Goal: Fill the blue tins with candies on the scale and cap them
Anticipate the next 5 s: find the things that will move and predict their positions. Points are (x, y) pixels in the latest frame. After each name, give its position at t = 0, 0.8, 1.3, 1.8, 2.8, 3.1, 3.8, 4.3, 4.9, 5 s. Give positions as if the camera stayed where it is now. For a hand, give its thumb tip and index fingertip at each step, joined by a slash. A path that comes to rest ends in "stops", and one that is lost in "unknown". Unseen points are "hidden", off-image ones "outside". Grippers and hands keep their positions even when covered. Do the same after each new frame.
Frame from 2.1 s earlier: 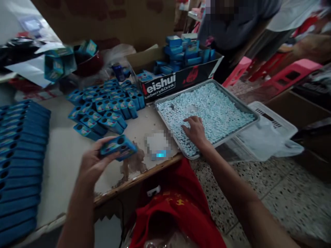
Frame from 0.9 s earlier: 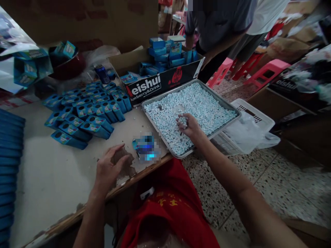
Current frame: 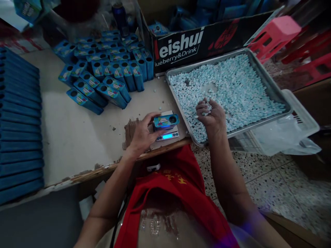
blue candy tin: (166, 123) (203, 98) (194, 94) (159, 117) (165, 120) (165, 120) (165, 120) (175, 105) (203, 92) (202, 94)
handful of pale blue candies: (206, 108) (231, 83) (223, 95) hidden hidden hidden hidden hidden hidden hidden
left hand: (167, 128)/(159, 115) (199, 105)/(200, 94) (192, 102)/(189, 90) (165, 123)/(155, 116) (138, 120)/(131, 113) (136, 120)/(128, 115) (145, 127)/(137, 117) (172, 111)/(175, 103) (190, 93)/(202, 88) (195, 93)/(202, 93)
right hand: (205, 99)/(207, 101) (246, 61)/(238, 71) (224, 87)/(229, 86) unknown

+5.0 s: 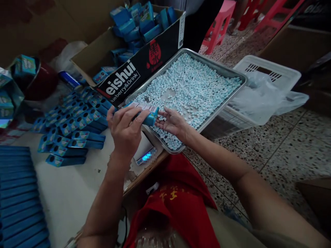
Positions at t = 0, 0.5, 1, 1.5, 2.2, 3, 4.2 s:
blue candy tin: (148, 117) (130, 120) (136, 146) (140, 145) stops
left hand: (145, 117)/(151, 114) (133, 126)/(122, 119) (134, 156)/(122, 147) (114, 165)/(105, 163) (120, 165)/(114, 159) (120, 165)/(113, 157) (137, 157)/(125, 143)
right hand: (163, 107)/(158, 109) (159, 113)/(158, 111) (160, 118)/(160, 117) (136, 133)/(140, 130) (135, 140)/(136, 140) (141, 144)/(137, 144) (170, 128)/(172, 126)

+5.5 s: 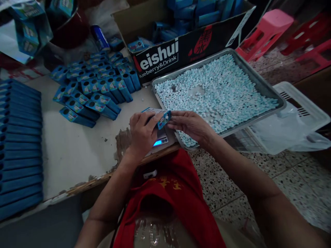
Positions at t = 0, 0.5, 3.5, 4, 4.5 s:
blue candy tin: (162, 119) (159, 120) (24, 212) hidden hidden
left hand: (154, 123)/(163, 114) (149, 124)/(160, 114) (149, 150)/(145, 129) unknown

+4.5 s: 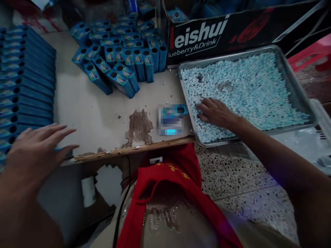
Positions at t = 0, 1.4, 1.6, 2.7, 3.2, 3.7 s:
right hand: (199, 114)/(196, 110) (214, 99)/(213, 98) (215, 96)/(210, 98) (182, 104)/(179, 103) (180, 105)/(186, 107) (180, 105)/(179, 101)

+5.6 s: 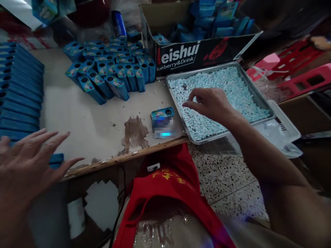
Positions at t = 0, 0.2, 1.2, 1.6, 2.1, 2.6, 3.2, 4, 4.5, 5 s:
blue candy tin: (162, 117) (162, 117) (163, 116) (168, 114) (182, 102) (174, 110) (172, 107) (163, 116) (167, 117) (167, 117)
left hand: (85, 153)/(75, 132) (100, 142)/(96, 131) (164, 129)/(151, 110) (165, 119)/(165, 110) (176, 103)/(181, 97) (167, 112)/(172, 104) (169, 112)/(168, 103) (165, 123)/(161, 113) (129, 118)/(122, 110) (119, 130)/(114, 127)
right hand: (182, 111)/(185, 108) (196, 130)/(191, 116) (195, 107)/(198, 111) (193, 108)/(190, 106) (198, 95)/(192, 100) (209, 90)/(190, 98) (187, 106)/(184, 106) (178, 104)/(177, 101) (170, 88)/(165, 86) (146, 78)/(142, 75)

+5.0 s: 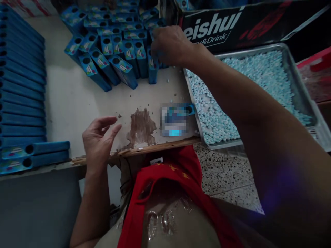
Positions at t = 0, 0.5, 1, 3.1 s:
blue candy tin: (180, 112) (180, 111) (125, 112) (0, 150)
blue candy tin: (153, 66) (186, 67) (175, 108) (177, 116)
left hand: (123, 124)/(117, 119) (177, 121)/(176, 99) (141, 117)/(121, 105) (7, 145)/outside
right hand: (158, 59)/(153, 55) (192, 69)/(196, 63) (185, 107)/(184, 107) (202, 116)/(202, 115)

